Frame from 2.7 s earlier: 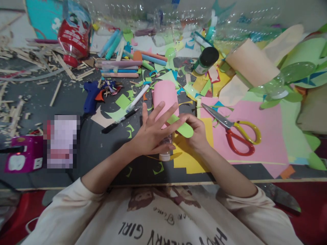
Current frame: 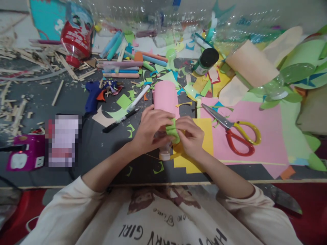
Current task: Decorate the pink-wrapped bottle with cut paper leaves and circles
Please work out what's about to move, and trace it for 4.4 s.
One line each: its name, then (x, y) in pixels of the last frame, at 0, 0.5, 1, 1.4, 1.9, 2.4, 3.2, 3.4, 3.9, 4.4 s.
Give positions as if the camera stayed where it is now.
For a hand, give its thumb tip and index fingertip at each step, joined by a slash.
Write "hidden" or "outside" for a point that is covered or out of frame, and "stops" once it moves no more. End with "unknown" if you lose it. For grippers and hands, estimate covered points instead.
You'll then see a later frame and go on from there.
light green paper leaf cutout: (173, 131) (172, 127) (172, 127) (173, 128) (172, 127) (170, 131) (168, 128) (164, 121) (172, 121) (171, 128)
left hand: (174, 137)/(174, 125) (172, 132)/(172, 123) (171, 131)/(173, 125) (172, 131)/(174, 128) (171, 127)/(169, 127) (170, 125)/(168, 128) (164, 121)/(162, 126) (159, 112)/(158, 118) (164, 119)/(164, 123) (166, 126)/(168, 129)
right hand: (174, 129)/(168, 133) (174, 129)/(167, 131) (173, 127)/(170, 132) (173, 132)/(173, 128) (173, 129)/(173, 129) (173, 128)/(172, 129) (172, 127)/(173, 125) (168, 128)/(171, 130) (180, 122)/(178, 127) (172, 127)/(169, 129)

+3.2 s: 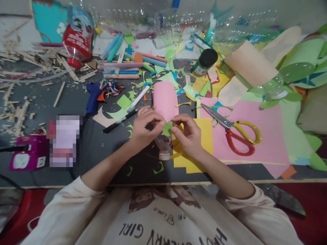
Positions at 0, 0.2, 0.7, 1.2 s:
light green paper leaf cutout: (168, 128) (164, 121) (171, 121) (171, 128)
left hand: (164, 120)/(162, 126) (158, 112)/(157, 118) (163, 119)/(163, 123) (166, 126)/(168, 129)
right hand: (171, 127)/(172, 124) (168, 128)/(170, 130) (179, 122)/(178, 126) (172, 127)/(169, 129)

